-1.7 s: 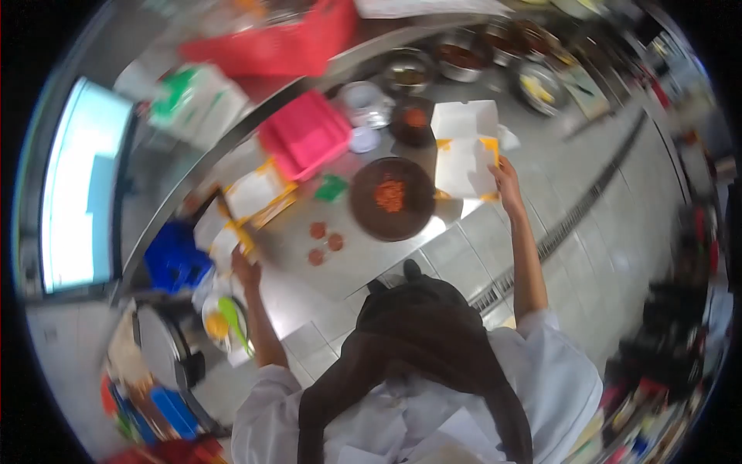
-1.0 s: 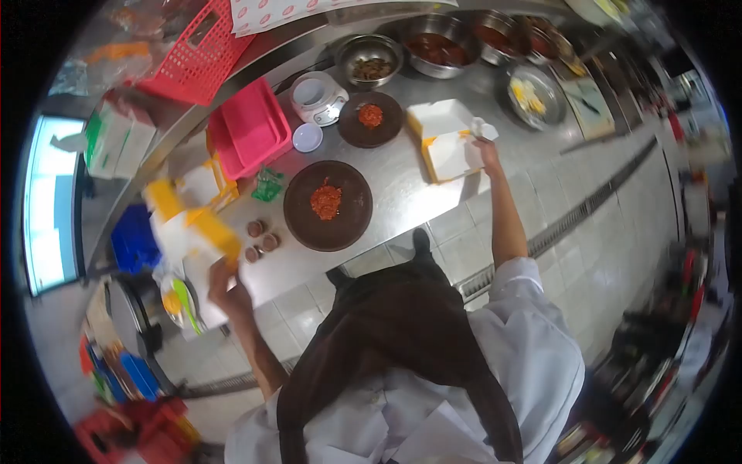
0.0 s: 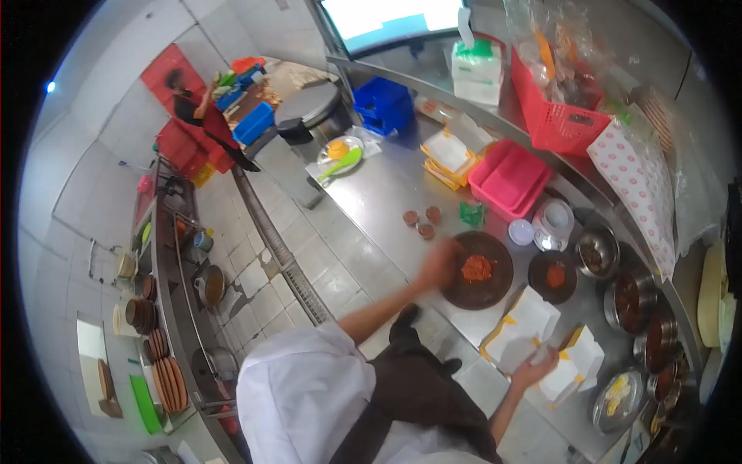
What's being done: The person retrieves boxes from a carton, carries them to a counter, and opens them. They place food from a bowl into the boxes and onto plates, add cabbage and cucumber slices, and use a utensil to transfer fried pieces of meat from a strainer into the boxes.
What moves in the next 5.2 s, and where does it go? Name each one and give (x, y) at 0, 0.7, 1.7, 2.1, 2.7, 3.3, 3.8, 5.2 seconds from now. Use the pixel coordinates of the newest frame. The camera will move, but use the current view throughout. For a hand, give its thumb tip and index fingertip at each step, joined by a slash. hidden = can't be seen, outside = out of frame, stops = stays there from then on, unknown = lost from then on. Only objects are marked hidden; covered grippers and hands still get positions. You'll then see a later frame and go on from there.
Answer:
white and yellow takeaway box: (454, 145) (456, 148) (377, 189) stops
left hand: (453, 260)/(458, 252) (428, 138)/(425, 136) (352, 193)/(347, 181) (393, 221)/(399, 214) (376, 248)/(376, 238) (376, 306)/(379, 298) (383, 306)/(387, 297) (433, 285)/(440, 279)
right hand: (539, 352)/(551, 348) (527, 326)/(540, 323) (505, 327)/(515, 324) (478, 307)/(483, 304) (640, 366)/(642, 369) (651, 361)/(653, 362) (650, 357)/(653, 362) (473, 294)/(476, 287)

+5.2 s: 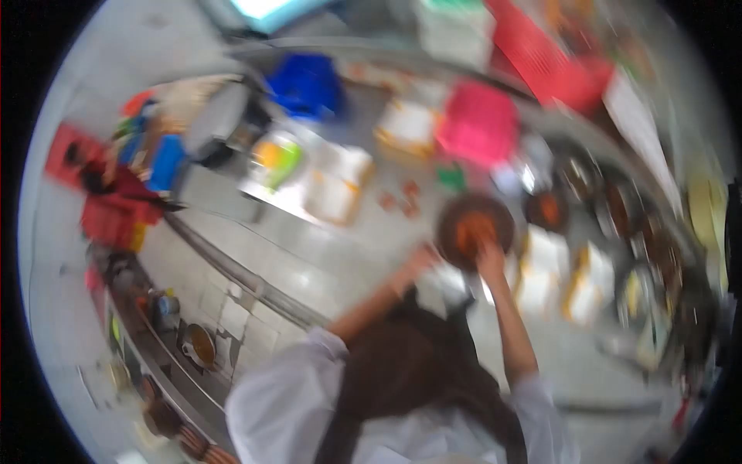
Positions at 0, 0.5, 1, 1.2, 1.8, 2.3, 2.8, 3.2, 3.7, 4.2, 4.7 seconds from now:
metal spoon: hidden (476, 233) (479, 237) (481, 239) (485, 244) (472, 242) (464, 232) (488, 254) (487, 249) (474, 256) (508, 243)
left hand: (436, 259)/(439, 249) (439, 253)/(436, 239) (435, 253)/(434, 238) (438, 253)/(438, 242) (442, 259)/(442, 244) (438, 262)/(442, 243) (432, 253)/(431, 232) stops
right hand: (484, 255)/(482, 246) (482, 250)/(481, 246) (482, 257)/(480, 250) (498, 270)/(498, 266) (492, 250)/(489, 247) (474, 264)/(474, 258) (474, 242)/(473, 237) (498, 257)/(495, 253) (490, 260)/(492, 261) (484, 270)/(484, 270) (514, 254)/(513, 251)

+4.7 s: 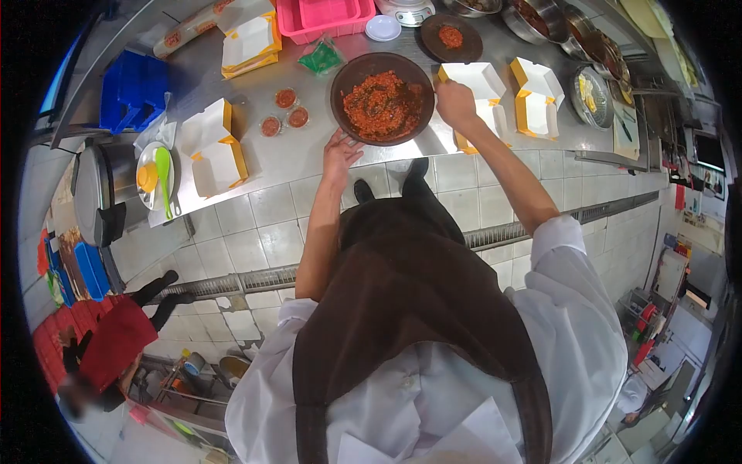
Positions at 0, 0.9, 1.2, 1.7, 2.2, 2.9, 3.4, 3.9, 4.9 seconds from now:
metal spoon: (427, 92) (404, 83) (379, 96) (379, 98) (396, 63) (385, 61) (409, 59) (419, 107) (429, 110)
right hand: (439, 100)/(437, 97) (409, 92)/(406, 89) (390, 96)/(387, 95) (397, 100)/(394, 100) (408, 67)/(400, 64) (399, 64)/(392, 60) (426, 67)/(426, 62) (435, 103)/(430, 102) (440, 113)/(438, 111)

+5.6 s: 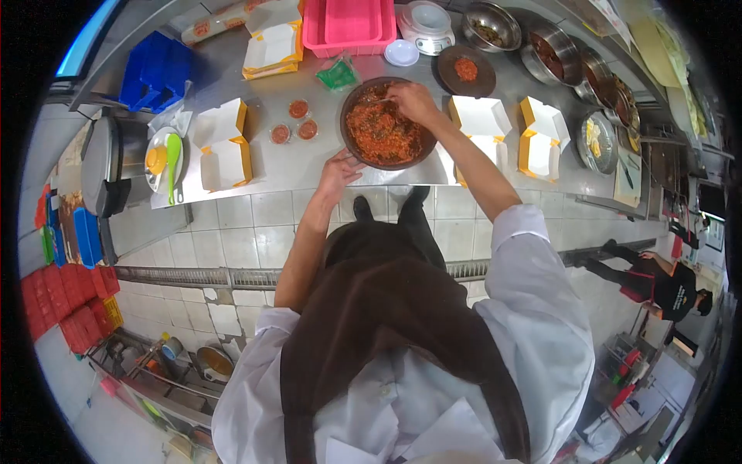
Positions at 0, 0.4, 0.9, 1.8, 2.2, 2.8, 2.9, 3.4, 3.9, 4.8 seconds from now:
metal spoon: (380, 101) (395, 93) (451, 81) (481, 76) (481, 74) (495, 76) (485, 79) (496, 65) (498, 68) (496, 74)
left hand: (352, 167)/(351, 147) (354, 168)/(353, 149) (347, 158)/(346, 144) (478, 136)/(473, 106) (468, 120)/(447, 102) (470, 109)/(442, 96) (469, 104)/(441, 91) (464, 95)/(441, 88) (466, 97)/(448, 87) (465, 99)/(455, 85)
right hand: (398, 100)/(392, 98) (412, 102)/(408, 95) (472, 96)/(470, 90) (492, 84)/(488, 81) (489, 81)/(485, 80) (507, 82)/(503, 81) (501, 87)/(497, 85) (507, 70)/(501, 65) (513, 77)/(509, 75) (509, 80)/(506, 78)

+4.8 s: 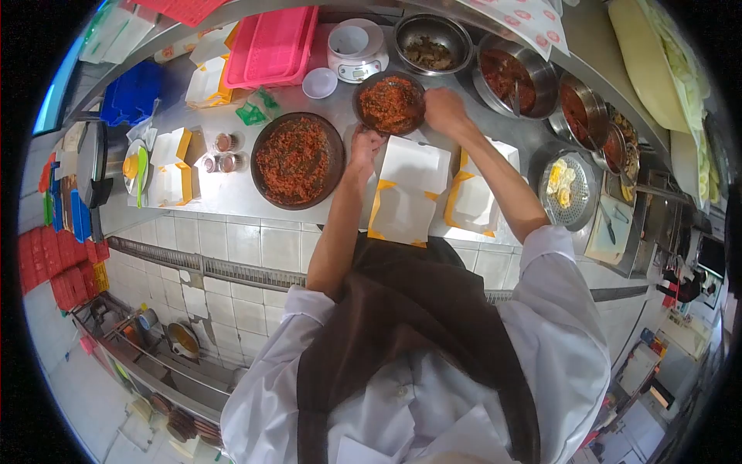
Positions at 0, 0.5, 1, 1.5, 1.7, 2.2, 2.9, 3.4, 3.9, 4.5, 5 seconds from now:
metal spoon: (416, 106) (398, 90) (399, 86) (431, 99) (430, 105) (427, 116) (432, 92) (403, 99) (402, 112) (447, 121) (521, 85)
left hand: (377, 135)/(375, 118) (379, 135)/(374, 117) (379, 137)/(374, 119) (381, 132)/(368, 114) (382, 132)/(368, 115) (380, 133)/(368, 116) (380, 127)/(368, 117) (381, 132)/(369, 115) (380, 135)/(368, 116) (374, 198)/(374, 174) (365, 204)/(375, 192)
right hand: (432, 112)/(431, 109) (418, 93)/(410, 88) (417, 93)/(410, 86) (447, 104)/(447, 102) (449, 113)/(448, 110) (439, 120)/(436, 120) (444, 102)/(442, 92) (410, 101)/(409, 101) (406, 117)/(406, 118) (458, 138)/(457, 126) (505, 92)/(507, 94)

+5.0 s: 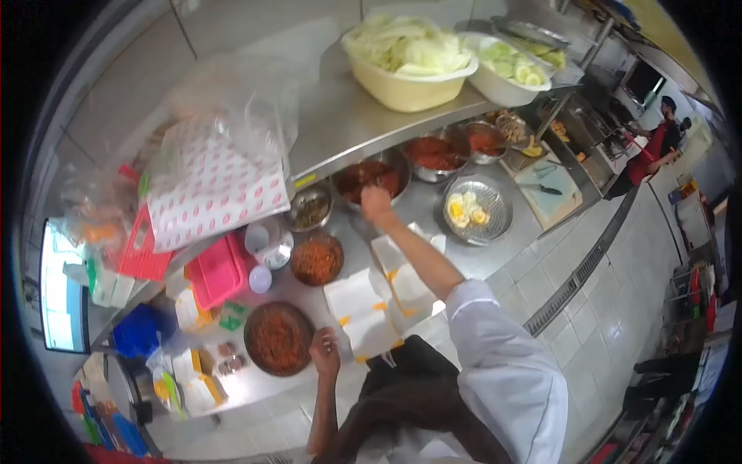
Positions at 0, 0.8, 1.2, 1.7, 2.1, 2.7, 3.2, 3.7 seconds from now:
pale cabbage leaf: hidden hidden (450, 5) (462, 178) (418, 272) (416, 267) (426, 271) (433, 262)
pale cabbage leaf: hidden hidden (404, 28) (427, 145) (354, 314) (378, 317) (380, 310) (384, 310)
left hand: (330, 341)/(330, 330) (437, 75)/(428, 53) (406, 48)/(397, 39) (380, 103)/(374, 94) (343, 321)/(349, 307) (370, 316)/(378, 301) (372, 315)/(374, 312) (371, 320)/(376, 314)
right hand: (365, 198)/(368, 197) (464, 49)/(462, 43) (475, 4)/outside (473, 183)/(477, 181) (431, 279)/(427, 277) (430, 267)/(433, 259) (438, 267)/(441, 252) (449, 254)/(452, 249)

